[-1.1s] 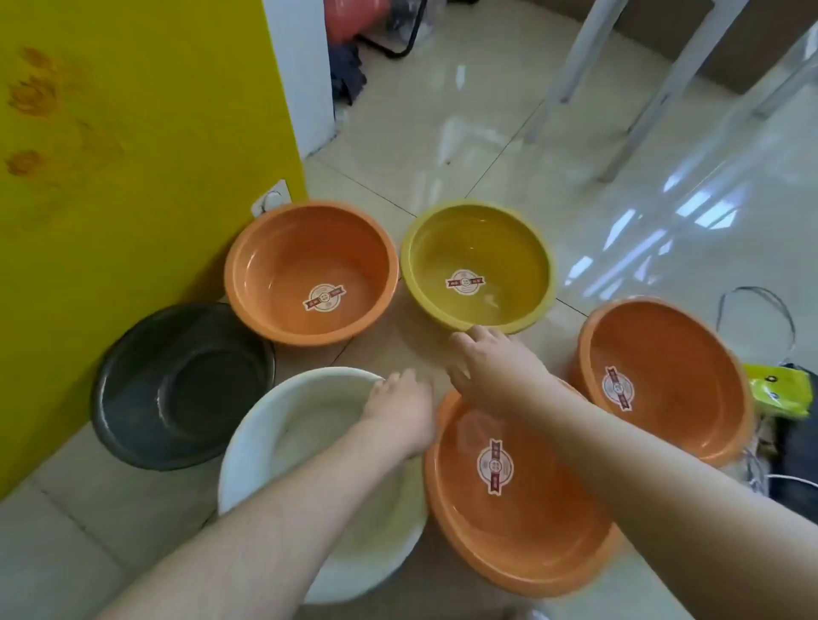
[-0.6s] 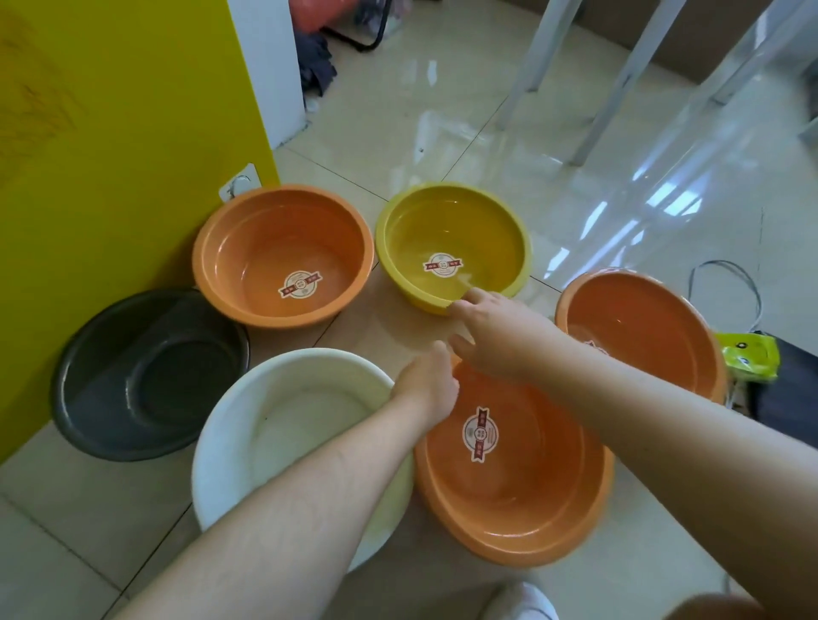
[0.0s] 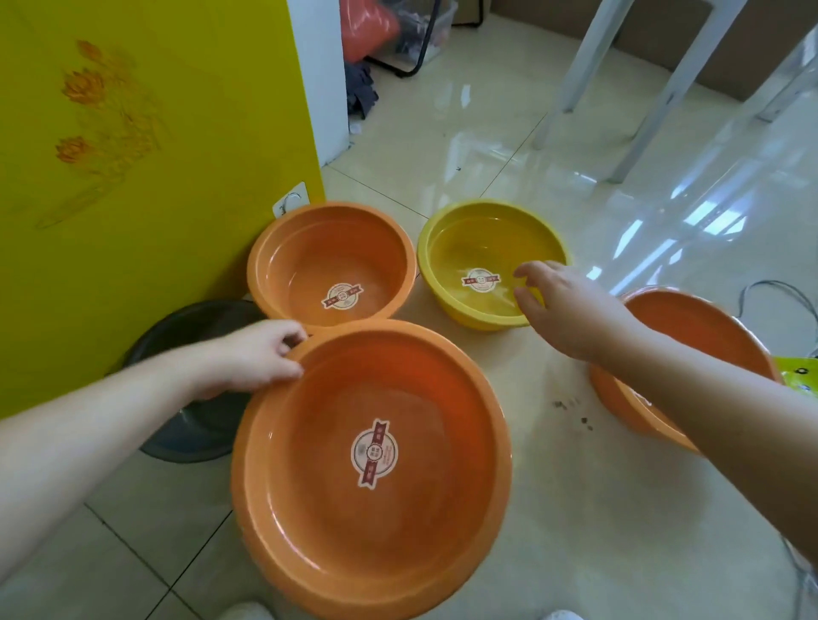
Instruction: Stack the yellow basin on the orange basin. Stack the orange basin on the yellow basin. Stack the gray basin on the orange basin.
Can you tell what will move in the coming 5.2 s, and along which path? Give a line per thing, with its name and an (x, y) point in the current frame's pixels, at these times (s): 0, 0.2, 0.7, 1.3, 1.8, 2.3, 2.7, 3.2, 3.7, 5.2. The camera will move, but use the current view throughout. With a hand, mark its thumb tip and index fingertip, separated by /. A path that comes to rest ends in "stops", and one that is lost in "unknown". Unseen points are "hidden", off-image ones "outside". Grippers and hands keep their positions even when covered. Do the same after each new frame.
orange plastic basin: (372, 467) (357, 471) (351, 474) (386, 449) hidden hidden hidden hidden hidden hidden
yellow plastic basin: (491, 265) (491, 265) (500, 286) (455, 348) (445, 386) (464, 420) hidden hidden hidden hidden
orange plastic basin: (332, 266) (332, 266) (332, 266) (332, 266) (323, 267) (447, 263) (443, 379) (419, 413) hidden hidden
orange plastic basin: (690, 343) (690, 343) (690, 343) (690, 343) (690, 343) (690, 343) (685, 353) (533, 284) (453, 383) (459, 388)
dark gray basin: (198, 384) (198, 384) (198, 384) (198, 384) (198, 384) (198, 384) (198, 384) (198, 384) (205, 379) (460, 390)
left hand: (305, 373)/(312, 359) (291, 402)/(295, 383) (257, 503)/(235, 524) (320, 353)/(324, 335) (314, 329)/(325, 327) (423, 358)/(431, 356) (398, 466)/(409, 467) (366, 436)/(383, 382) (232, 435)/(240, 433) (382, 387)/(336, 330)
right hand: (515, 287)/(517, 272) (503, 337)/(505, 308) (502, 342)/(491, 338) (462, 460)/(451, 456) (428, 493)/(454, 456) (608, 397)/(646, 366) (627, 371)/(630, 385) (477, 366)/(479, 376) (417, 487)/(431, 457) (507, 345)/(530, 313)

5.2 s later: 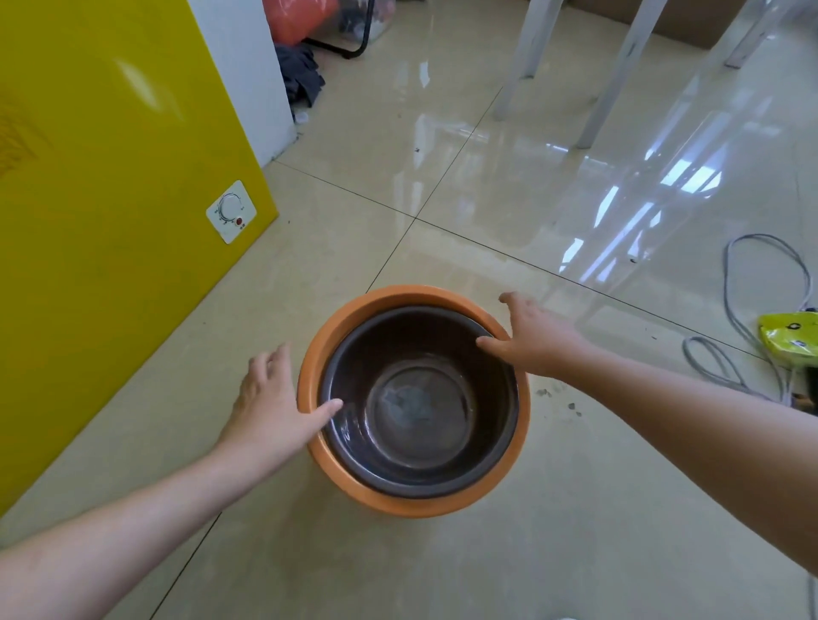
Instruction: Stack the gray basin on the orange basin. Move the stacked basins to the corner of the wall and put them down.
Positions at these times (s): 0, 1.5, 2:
orange plastic basin: (414, 401) (360, 112) (348, 85)
dark gray basin: (419, 401) (345, 54) (335, 47)
left hand: (339, 403)/(283, 345) (303, 144)/(307, 165) (306, 143)/(302, 145)
right hand: (476, 339)/(500, 300) (445, 147)/(438, 156) (414, 113)/(417, 105)

